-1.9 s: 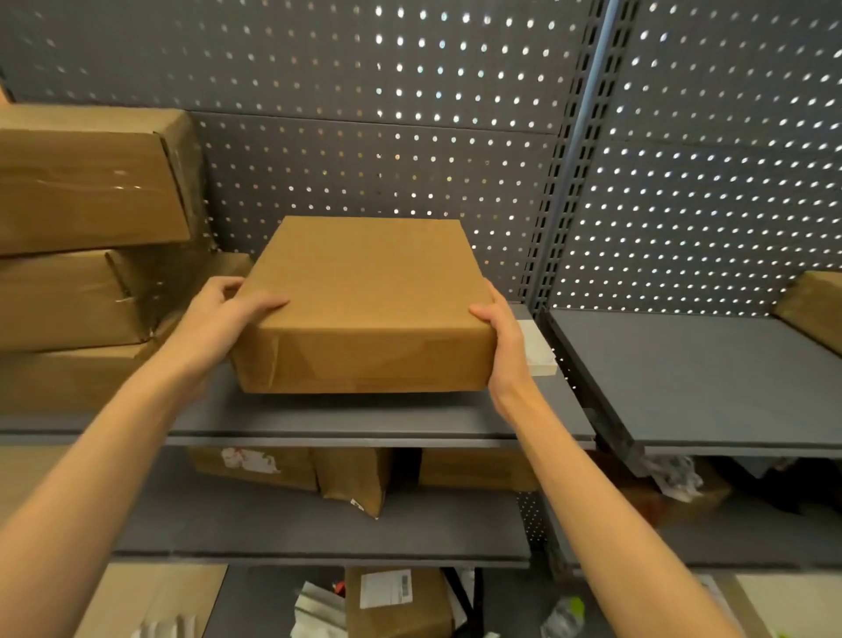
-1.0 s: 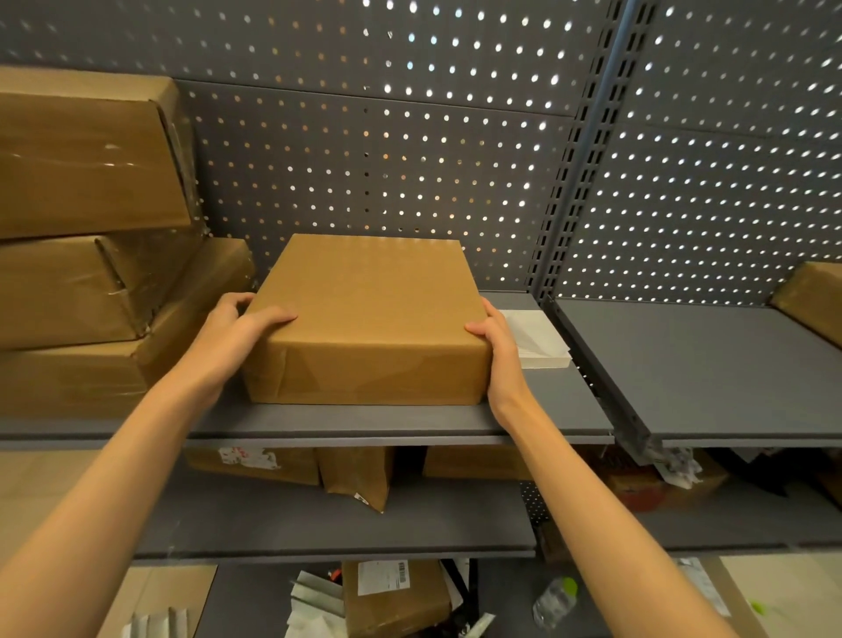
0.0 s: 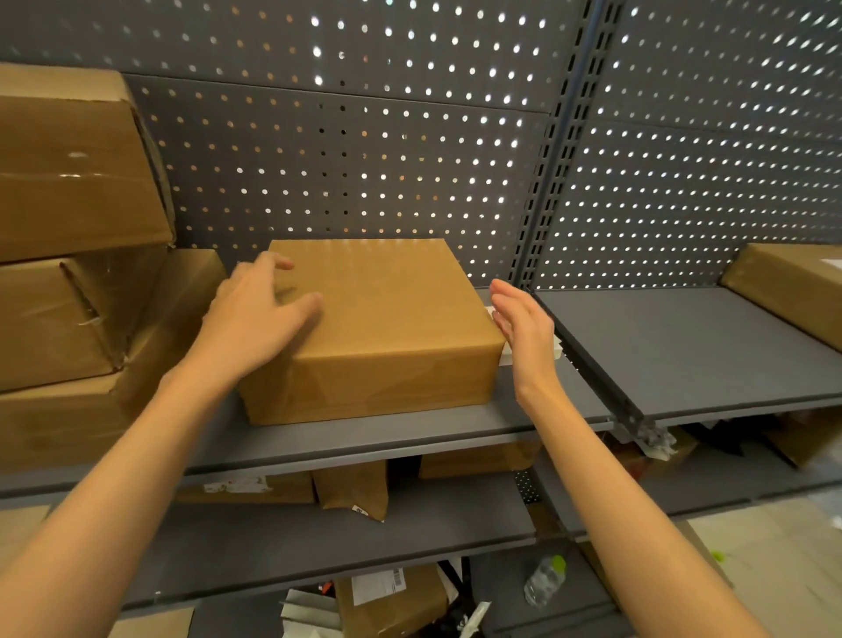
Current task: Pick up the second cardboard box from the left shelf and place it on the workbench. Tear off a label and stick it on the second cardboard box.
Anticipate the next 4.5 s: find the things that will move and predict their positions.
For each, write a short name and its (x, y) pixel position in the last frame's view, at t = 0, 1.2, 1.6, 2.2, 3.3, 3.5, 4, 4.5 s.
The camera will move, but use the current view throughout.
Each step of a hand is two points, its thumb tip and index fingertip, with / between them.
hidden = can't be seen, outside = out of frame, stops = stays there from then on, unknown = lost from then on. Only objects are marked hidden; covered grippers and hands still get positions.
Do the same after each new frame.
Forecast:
white shipping label: hidden (536, 308) (525, 291) (531, 287) stops
fan-folded strip of labels: (507, 342) (518, 248) (503, 234) (504, 252) (508, 247) stops
left hand: (322, 289)/(291, 254) (520, 268)/(505, 267) (505, 240)/(496, 256) (501, 232)/(516, 242) (504, 234)/(529, 239) (496, 232)/(527, 238) (493, 237)/(519, 244) (488, 231)/(522, 237)
right hand: (493, 296)/(490, 280) (562, 212)/(560, 221) (579, 199)/(596, 182) (514, 243)/(503, 236) (515, 247)/(508, 232) (504, 250)/(500, 229) stops

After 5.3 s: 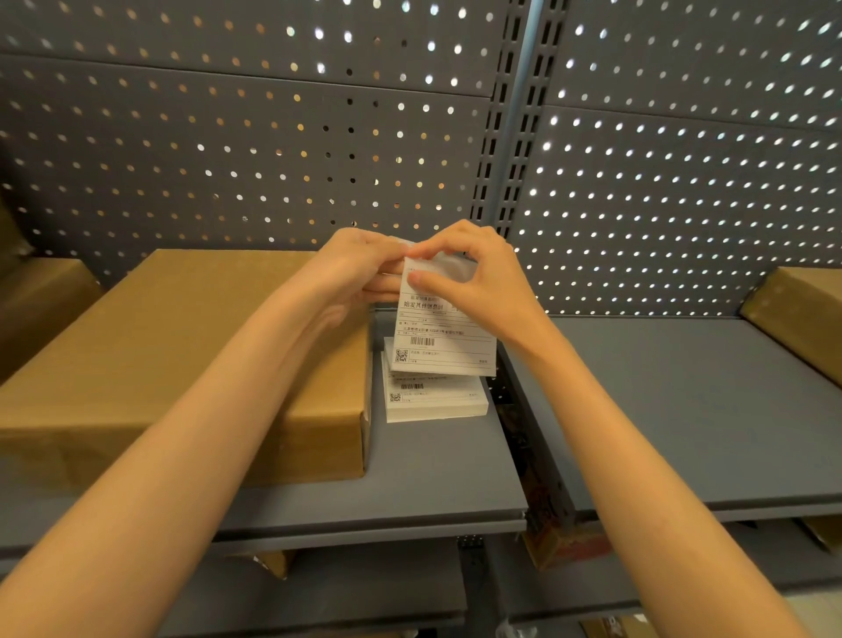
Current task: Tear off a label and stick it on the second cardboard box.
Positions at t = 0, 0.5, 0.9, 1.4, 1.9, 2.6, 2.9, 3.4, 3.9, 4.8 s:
white shipping label: (446, 321) (445, 323) (445, 321) (437, 318) (434, 316) (454, 299) (467, 295) (525, 308) (572, 353) (389, 304)
fan-folded strip of labels: (438, 266) (439, 266) (436, 264) (428, 268) (414, 275) (413, 307) (414, 310) (422, 304) (419, 346) (424, 356)
left hand: (409, 247)/(431, 259) (409, 248)/(418, 262) (400, 246)/(409, 260) (383, 255)/(387, 277) (378, 261)/(380, 280) (379, 267)/(377, 285) (386, 268)/(381, 280) (387, 273)/(382, 281) (392, 270)/(382, 275) (386, 231)/(380, 241)
right hand: (406, 273)/(402, 250) (410, 277)/(408, 261) (404, 276)/(406, 265) (422, 270)/(412, 268) (440, 272)/(430, 271) (498, 271)/(492, 271) (521, 272)/(516, 271) (568, 264)/(577, 263) (582, 268)/(591, 265) (399, 237)/(381, 194)

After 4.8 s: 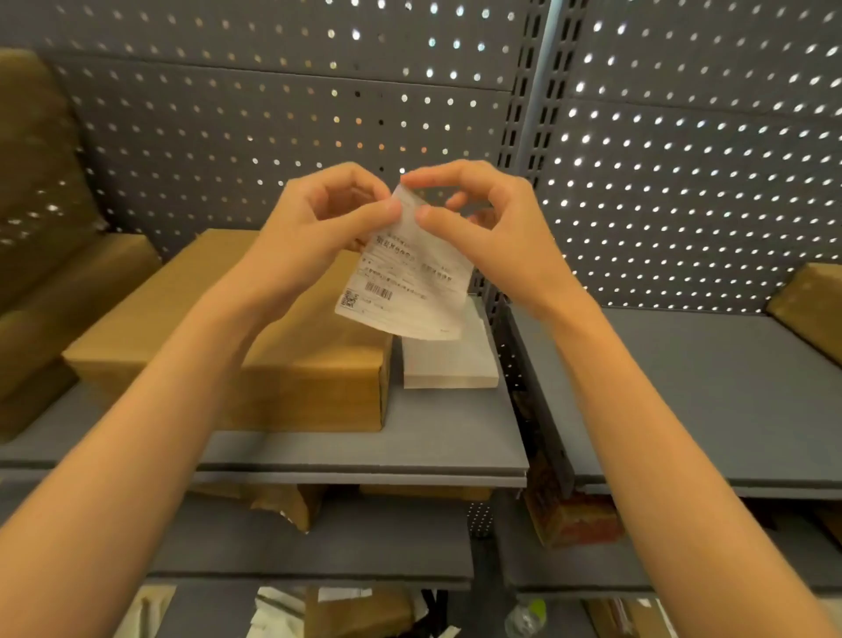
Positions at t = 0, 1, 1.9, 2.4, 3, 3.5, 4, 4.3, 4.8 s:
white shipping label: (407, 270) (268, 242) (279, 274) (282, 281) (282, 281) (267, 280) (265, 279) (273, 280) (266, 279)
left hand: (406, 204)/(401, 213) (237, 191)/(241, 201) (252, 237)/(248, 245) (253, 247)/(247, 259) (252, 249)/(244, 267) (246, 249)/(222, 228) (267, 269)/(288, 250) (245, 268)/(255, 262) (253, 289)/(271, 265)
right hand: (417, 211)/(403, 173) (334, 236)/(337, 212) (326, 276)/(330, 251) (339, 281)/(351, 264) (334, 278)/(342, 268) (282, 247)/(293, 241) (268, 269)/(283, 269) (311, 268)/(328, 268) (280, 287)/(303, 268)

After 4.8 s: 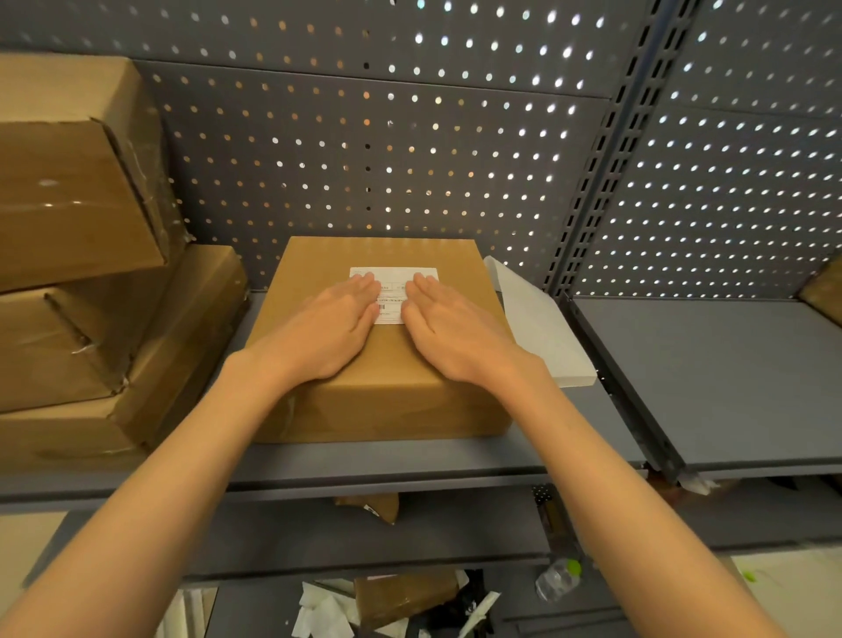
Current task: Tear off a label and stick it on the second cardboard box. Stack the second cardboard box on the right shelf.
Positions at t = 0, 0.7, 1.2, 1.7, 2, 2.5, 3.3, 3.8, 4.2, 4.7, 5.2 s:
cardboard box: (382, 339) (382, 339) (382, 339) (380, 338) (380, 338) (372, 287) (456, 264) (616, 258) (790, 273) outside outside
white shipping label: (393, 295) (393, 295) (393, 295) (396, 296) (395, 296) (389, 249) (488, 233) (739, 239) outside outside outside
left hand: (374, 304)/(377, 276) (377, 318)/(380, 283) (348, 309)/(347, 274) (300, 302)/(306, 317) (297, 304)/(302, 315) (271, 258)/(278, 261) (349, 228)/(362, 235) (579, 227)/(594, 235) (822, 244)/(829, 249) outside outside
right hand: (407, 303)/(411, 279) (393, 332)/(399, 294) (439, 319)/(434, 289) (478, 304)/(478, 288) (476, 308)/(466, 306) (482, 278)/(470, 265) (595, 279)/(580, 262) outside/(820, 273) outside outside outside

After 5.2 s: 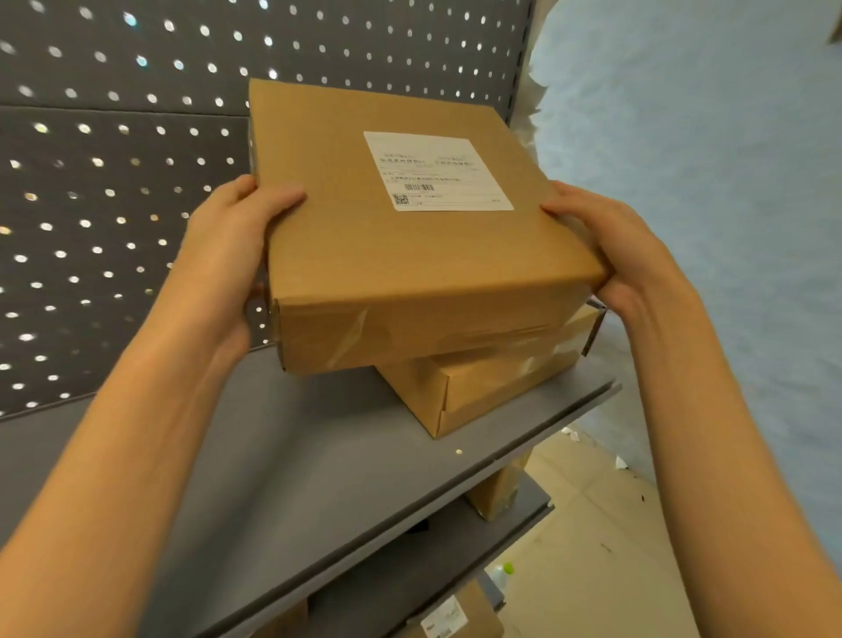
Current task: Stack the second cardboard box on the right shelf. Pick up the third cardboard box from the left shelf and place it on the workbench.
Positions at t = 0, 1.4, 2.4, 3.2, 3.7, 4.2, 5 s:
cardboard box: (421, 230) (421, 278) (402, 245) stops
white shipping label: (435, 171) (513, 220) (523, 223) hidden hidden hidden hidden
left hand: (299, 184)/(312, 176) (428, 245)/(430, 250) (378, 256)/(358, 261) unknown
right hand: (536, 202)/(520, 190) (561, 225)/(556, 228) (522, 233)/(503, 213) unknown

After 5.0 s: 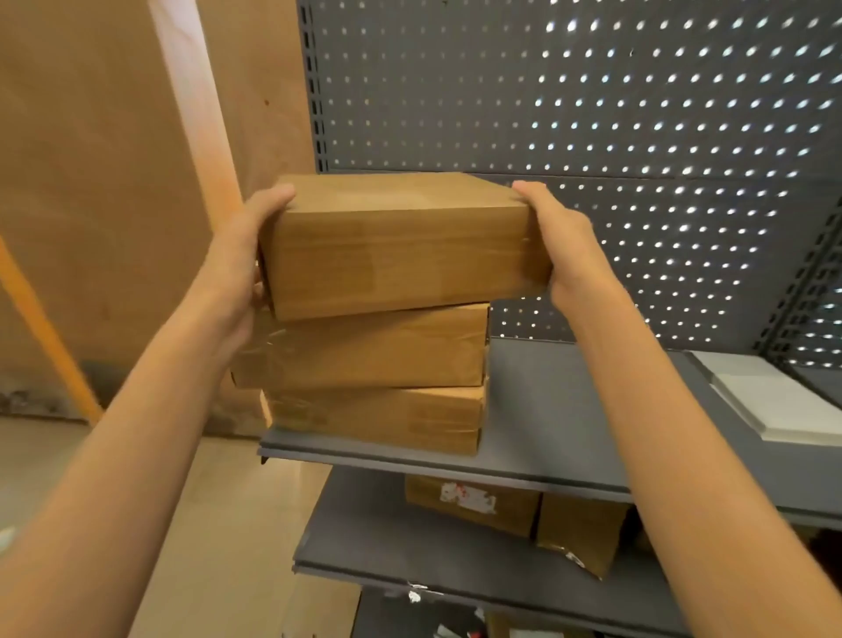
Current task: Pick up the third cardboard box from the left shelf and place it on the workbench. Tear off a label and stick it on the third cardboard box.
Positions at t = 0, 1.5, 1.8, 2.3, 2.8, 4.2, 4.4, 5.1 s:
cardboard box: (405, 243) (701, 297) (659, 360) (636, 384) (633, 381) (627, 376) stops
fan-folded strip of labels: (770, 395) (770, 395) (770, 395) (770, 395) (770, 395) (770, 395) (790, 402) (841, 347)
left hand: (291, 183)/(309, 208) (652, 284)/(616, 259) (617, 361)/(574, 342) (594, 386)/(551, 356) (583, 371)/(535, 340) (816, 354)/(818, 335) (804, 371)/(803, 344) outside/(828, 325)
right hand: (510, 180)/(509, 211) outside/(830, 297) (789, 369)/(776, 357) (753, 384)/(748, 372) (756, 382)/(753, 370) (817, 420)/(789, 381) (815, 416)/(789, 391) outside

